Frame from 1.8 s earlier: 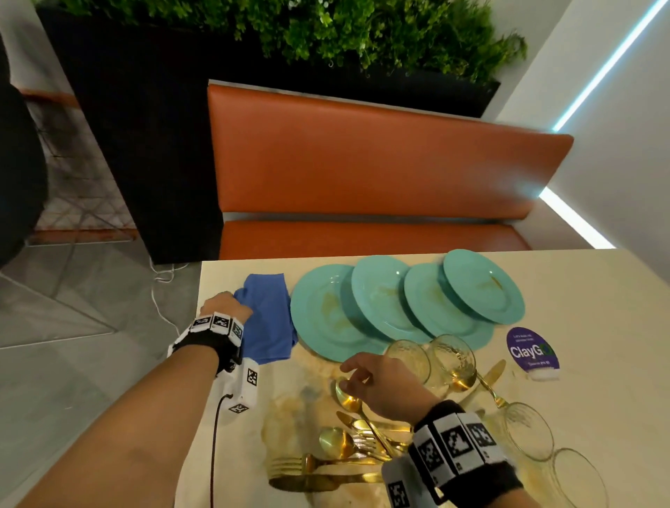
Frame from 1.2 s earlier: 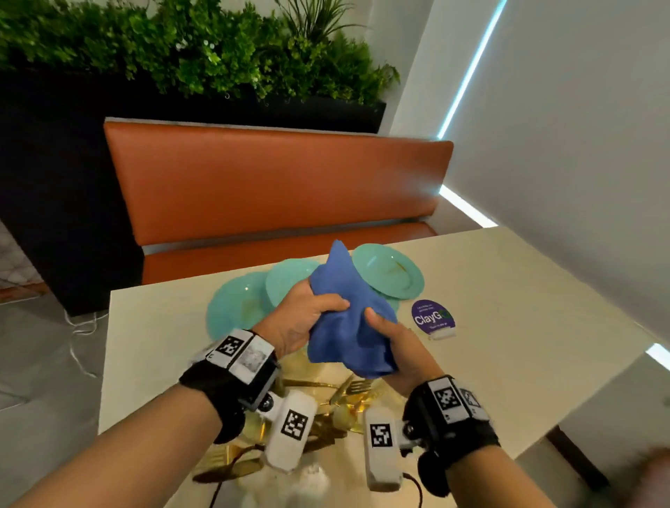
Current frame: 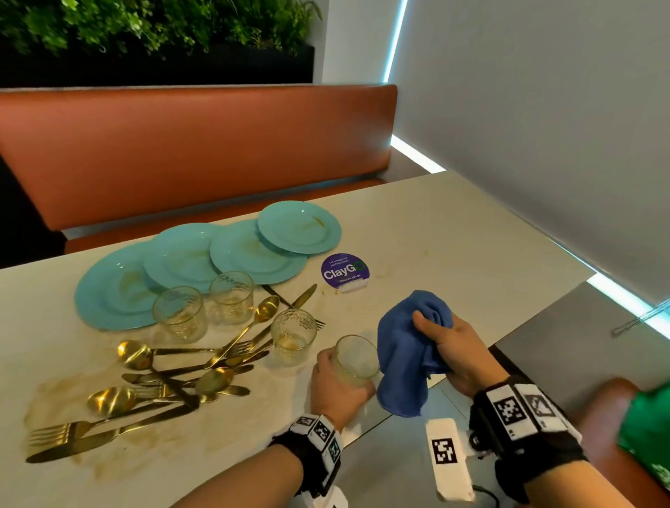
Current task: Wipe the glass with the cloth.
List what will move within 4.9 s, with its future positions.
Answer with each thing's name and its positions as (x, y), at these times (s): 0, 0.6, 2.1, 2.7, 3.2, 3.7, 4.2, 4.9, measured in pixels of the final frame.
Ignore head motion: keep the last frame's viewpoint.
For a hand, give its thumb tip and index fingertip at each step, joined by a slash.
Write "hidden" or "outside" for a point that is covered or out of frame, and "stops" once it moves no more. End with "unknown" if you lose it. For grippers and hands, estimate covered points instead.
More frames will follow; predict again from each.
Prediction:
blue cloth: (408, 351) (281, 326) (139, 264) (130, 277) (140, 305) (89, 317) (92, 347) (85, 266)
clear textured drinking glass: (354, 361) (290, 319) (118, 286) (103, 298) (83, 327) (36, 343) (82, 330) outside
left hand: (376, 385)/(341, 351) (286, 363)/(301, 289) (105, 315)/(132, 265) (86, 330)/(118, 286) (64, 359)/(99, 316) (18, 372)/(74, 347) (72, 363)/(105, 306) (17, 315)/outside
right hand: (413, 309)/(409, 308) (284, 371)/(288, 370) (127, 317)/(124, 299) (116, 338)/(116, 328) (123, 365)/(127, 351) (74, 356)/(89, 353) (58, 370)/(63, 362) (73, 255)/(70, 248)

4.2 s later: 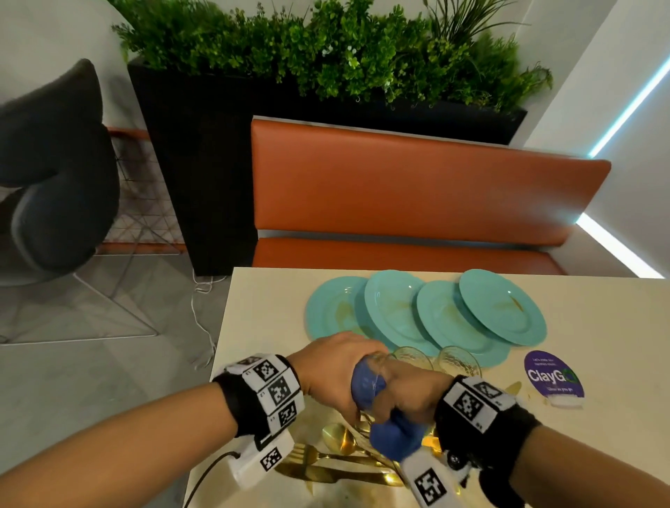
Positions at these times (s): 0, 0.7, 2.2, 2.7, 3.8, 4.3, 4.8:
blue cloth: (385, 411) (376, 320) (532, 399) outside outside (437, 460) (411, 387)
clear textured drinking glass: (366, 382) (275, 309) (264, 285) stops
clear textured drinking glass: (557, 473) (557, 473) (557, 473) (559, 462) (576, 477) (445, 438) (373, 410)
left hand: (362, 415)/(386, 364) (293, 332)/(272, 291) (459, 430)/(449, 392) (548, 499)/(497, 412) (499, 490)/(514, 429) (410, 455)/(429, 397) (368, 438)/(391, 377)
right hand: (366, 427)/(349, 408) (368, 306)/(365, 298) (528, 377)/(526, 364) outside outside (440, 484)/(449, 502) (381, 430)/(385, 436)

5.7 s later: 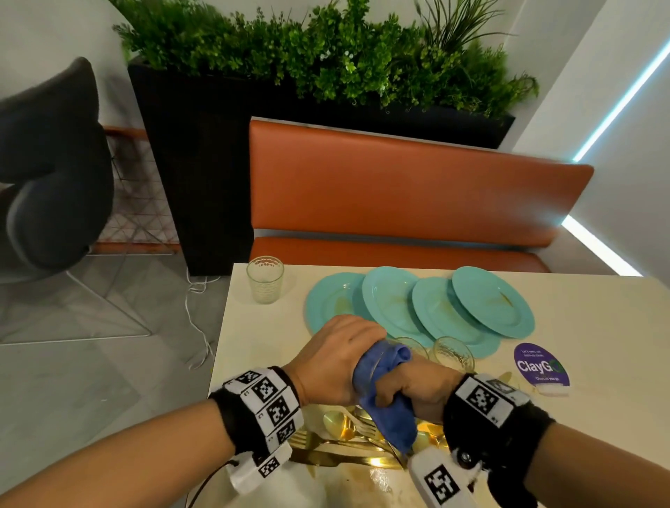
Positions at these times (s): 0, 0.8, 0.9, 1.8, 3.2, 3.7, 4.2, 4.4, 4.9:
blue cloth: (385, 390) hidden hidden (377, 325) (565, 409) (544, 378) (497, 423) (481, 447) (414, 507)
clear textured drinking glass: (368, 369) (350, 383) (349, 384) (276, 320) (267, 311) stops
clear textured drinking glass: (410, 349) (410, 349) (410, 349) hidden (404, 360) (439, 363) (517, 418) (487, 433) (422, 483)
left hand: (374, 393)/(384, 343) (336, 416)/(361, 369) (339, 416)/(362, 367) (294, 346)/(271, 305) (424, 391)/(379, 336) (453, 390)/(426, 332) (531, 458)/(531, 387) (490, 474)/(505, 400) outside/(444, 453)

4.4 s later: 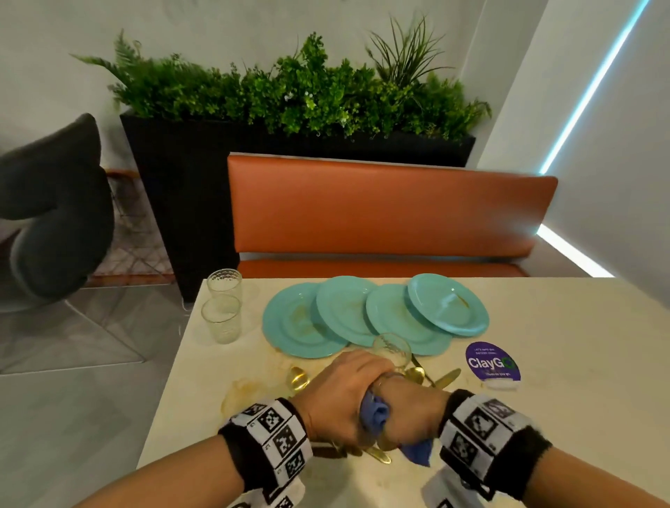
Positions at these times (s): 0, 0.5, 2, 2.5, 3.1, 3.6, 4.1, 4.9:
blue cloth: (379, 417) (311, 471) hidden (286, 341) (310, 364) (328, 384) (404, 389) (465, 355)
clear textured drinking glass: (377, 400) (317, 445) (295, 404) (231, 358) (215, 353) stops
clear textured drinking glass: (390, 352) (390, 352) (390, 352) (390, 352) (390, 352) (390, 352) (390, 352) (404, 357)
left hand: (383, 439)/(397, 371) (306, 479)/(342, 422) (298, 446)/(311, 382) (246, 386)/(236, 329) (229, 376)/(208, 335) (231, 376)/(184, 336) (352, 373)/(334, 337) (411, 379)/(391, 337)
right hand: (376, 440)/(358, 417) (314, 486)/(306, 478) unknown

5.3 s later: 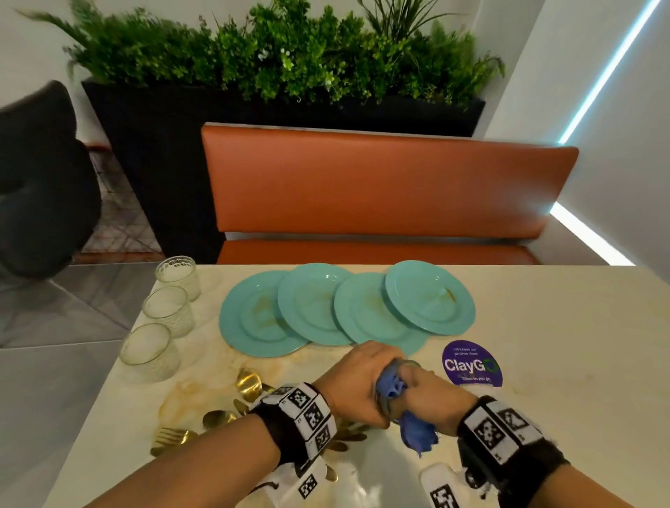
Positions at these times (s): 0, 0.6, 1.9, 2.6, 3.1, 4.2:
blue cloth: (403, 406) (289, 502) outside outside (179, 409) (225, 445)
clear textured drinking glass: (389, 385) (278, 478) outside outside (61, 441) (110, 402)
left hand: (394, 416)/(395, 371) outside/(310, 440) outside/(215, 489) outside/(185, 461) (107, 470)/(100, 385) (144, 430)/(125, 380)
right hand: (379, 406)/(364, 398) outside/(255, 494) outside outside (183, 423)/(157, 394) (233, 456)/(211, 437)

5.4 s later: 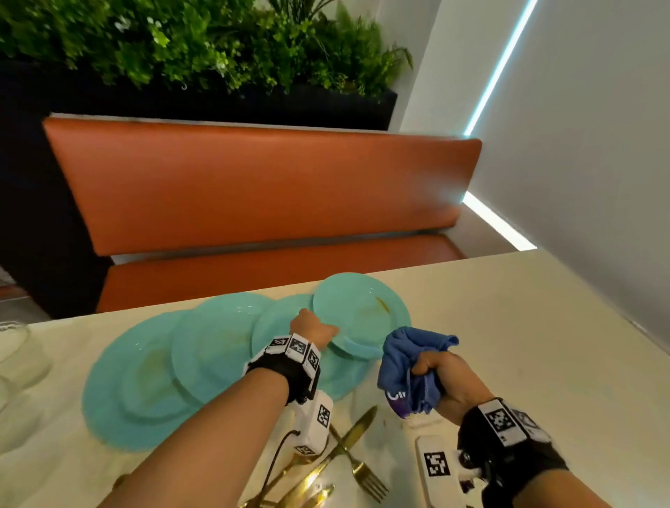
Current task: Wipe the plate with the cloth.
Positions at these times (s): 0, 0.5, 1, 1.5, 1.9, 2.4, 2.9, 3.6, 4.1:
blue cloth: (410, 364) (439, 361) (427, 356) outside (396, 468) (422, 438) (394, 429) outside outside
turquoise plate: (361, 314) (368, 311) (371, 345) outside outside outside outside outside outside
left hand: (340, 330)/(318, 326) (339, 318)/(338, 317) (303, 296)/(320, 304) (223, 389)/(279, 382) (257, 422)/(306, 409) (296, 421)/(325, 380) (285, 414)/(313, 399) (246, 410)/(277, 407) (274, 449)/(308, 441)
right hand: (410, 369)/(405, 354) (432, 350)/(425, 344) (405, 374)/(398, 354) outside (353, 495)/(369, 446) (395, 463)/(399, 428) (383, 449)/(380, 431) outside outside

